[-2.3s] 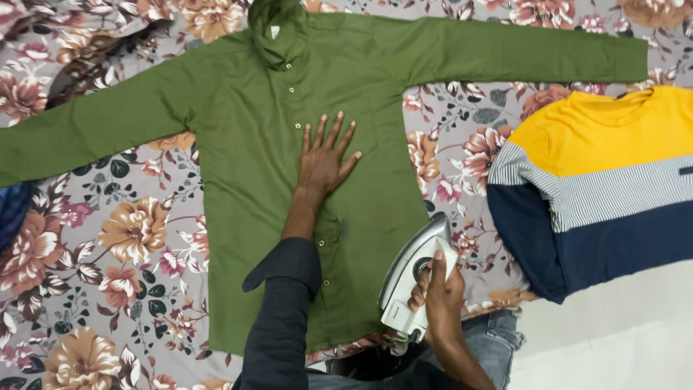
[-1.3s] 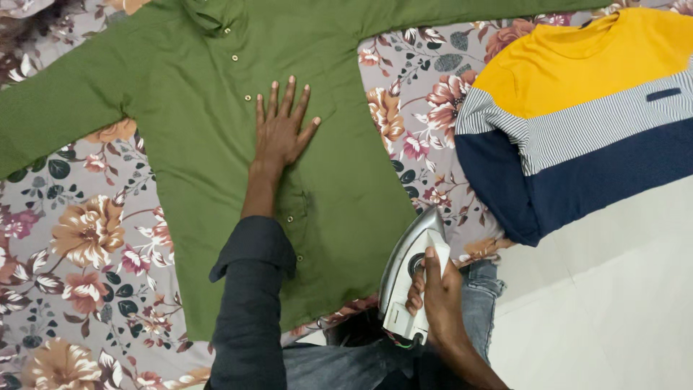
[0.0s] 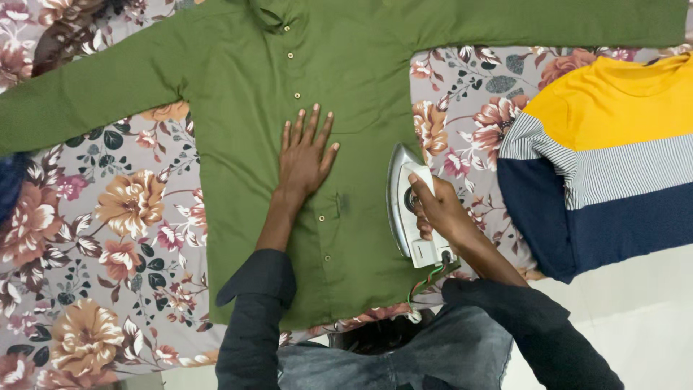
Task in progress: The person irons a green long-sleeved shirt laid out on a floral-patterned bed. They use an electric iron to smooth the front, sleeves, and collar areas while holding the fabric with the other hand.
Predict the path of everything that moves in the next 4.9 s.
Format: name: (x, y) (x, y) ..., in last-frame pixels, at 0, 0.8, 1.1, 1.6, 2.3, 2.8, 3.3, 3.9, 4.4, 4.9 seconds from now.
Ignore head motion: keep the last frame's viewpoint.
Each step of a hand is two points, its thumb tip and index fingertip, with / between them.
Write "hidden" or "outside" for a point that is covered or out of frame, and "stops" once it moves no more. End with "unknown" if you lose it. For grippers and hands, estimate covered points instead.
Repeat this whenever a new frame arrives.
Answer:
white and silver electric iron: (417, 208) (406, 151) (402, 147) (411, 175) (418, 195) (372, 164) (371, 137) (367, 108) (361, 79) (355, 62)
left hand: (336, 146)/(329, 114) (351, 85)/(339, 55) (349, 89)/(336, 57) (346, 84)/(333, 52) (362, 190)/(346, 155) (437, 259)/(437, 229) (432, 273)/(436, 233) (426, 272)/(433, 231) stops
right hand: (411, 178)/(417, 201) (390, 118)/(401, 143) (390, 117)/(402, 140) (404, 152)/(414, 172) (400, 205)/(401, 199) (360, 164)/(373, 144) (355, 121)/(376, 106) (352, 85)/(376, 74) (344, 50)/(370, 39) (339, 27)/(365, 22)

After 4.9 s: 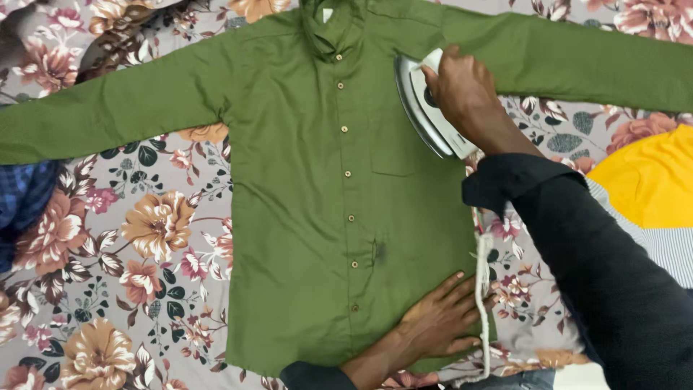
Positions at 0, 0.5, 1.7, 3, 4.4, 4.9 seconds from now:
white and silver electric iron: (433, 105) (428, 101) (427, 58) (448, 30) (515, 58) (542, 54)
left hand: (479, 343)/(490, 296) (475, 344)/(493, 298) (486, 354)/(494, 321) (392, 47)/(383, 13) stops
right hand: (423, 69)/(451, 65) (419, 61)/(450, 57) (420, 9)/(443, 1) (454, 12)/outside (529, 48)/outside (558, 37)/outside

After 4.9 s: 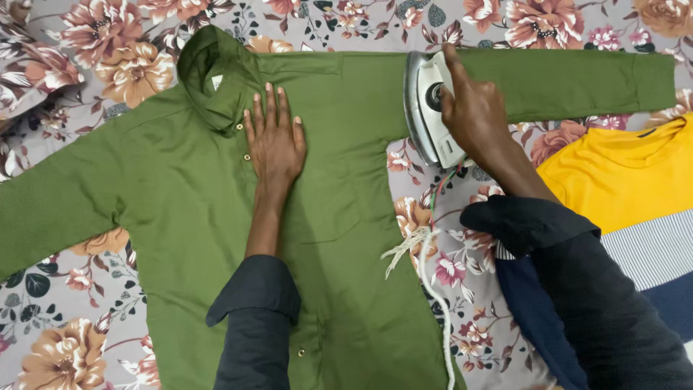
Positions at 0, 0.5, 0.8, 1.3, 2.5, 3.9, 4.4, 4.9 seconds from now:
white and silver electric iron: (435, 108) (460, 103) (471, 102) (512, 106) (555, 104) (555, 78) (593, 75) (595, 72)
left hand: (297, 123)/(278, 90) (297, 123)/(279, 91) (294, 122)/(276, 91) (293, 122)/(276, 93) (425, 104)/(417, 68) (450, 98)/(441, 65) stops
right hand: (444, 91)/(450, 41) (469, 90)/(478, 39) (480, 88)/(489, 39) (525, 92)/(542, 41) (569, 90)/(595, 42) (597, 31)/(586, 49) (641, 27)/(637, 40) (644, 25)/(640, 35)

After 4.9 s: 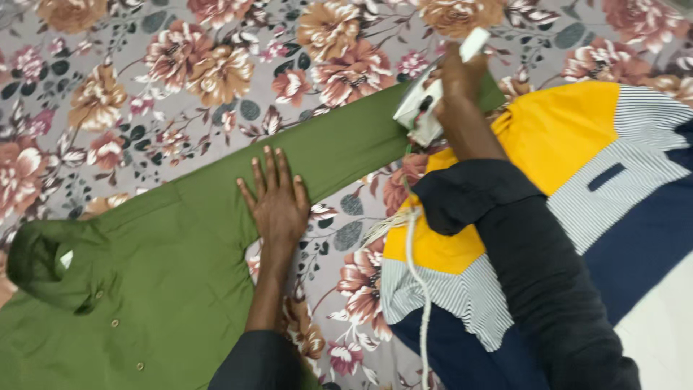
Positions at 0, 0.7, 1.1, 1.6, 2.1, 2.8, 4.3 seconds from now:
white and silver electric iron: (436, 95) (477, 66) (432, 142) (287, 299) (124, 289) (84, 282) (110, 278)
right hand: (452, 43)/(456, 51) (510, 17)/(507, 35) (418, 113)/(432, 129) (271, 300)/(269, 256) (104, 282)/(129, 256) (59, 267)/(80, 243) (71, 270)/(95, 243)

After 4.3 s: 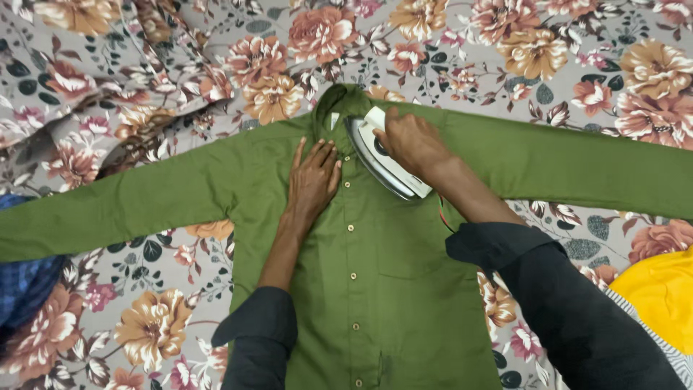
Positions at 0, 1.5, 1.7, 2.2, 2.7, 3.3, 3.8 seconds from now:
white and silver electric iron: (388, 155) (364, 153) (364, 158) (371, 171) (501, 256) (556, 330) (552, 328)
left hand: (339, 161)/(335, 147) (330, 168)/(325, 159) (326, 163)/(321, 160) (321, 156)/(313, 149) (318, 134)/(312, 132) (342, 121)/(330, 114) (385, 128)/(373, 119)
right hand: (378, 132)/(397, 124) (353, 129)/(372, 119) (352, 135)/(371, 126) (365, 147)/(385, 142) (519, 245)/(523, 253) (580, 343)/(579, 327) (573, 349)/(575, 333)

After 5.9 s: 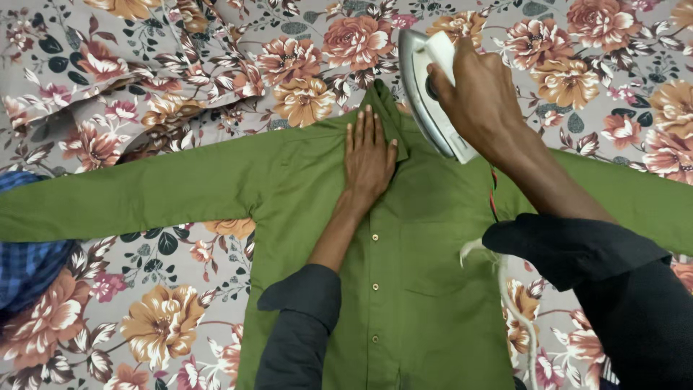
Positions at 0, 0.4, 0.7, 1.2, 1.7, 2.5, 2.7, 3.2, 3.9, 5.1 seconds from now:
white and silver electric iron: (436, 95) (400, 123) (384, 141) (396, 153) (405, 156) (415, 169) (417, 167) (570, 275) (378, 199) (344, 181)
left hand: (394, 143)/(373, 115) (365, 149)/(361, 127) (344, 155)/(332, 127) (351, 165)/(327, 128) (355, 172)/(324, 128) (354, 172)/(324, 129) (352, 170)/(325, 129) (388, 153)/(378, 112) (309, 157)/(301, 129) (309, 150)/(303, 124)
right hand: (436, 72)/(456, 66) (393, 102)/(415, 93) (377, 118)/(398, 110) (388, 129)/(407, 120) (399, 133)/(418, 122) (414, 148)/(436, 138) (412, 141)/(434, 129) (603, 289)/(609, 289) (387, 175)/(391, 177) (333, 148)/(343, 155)

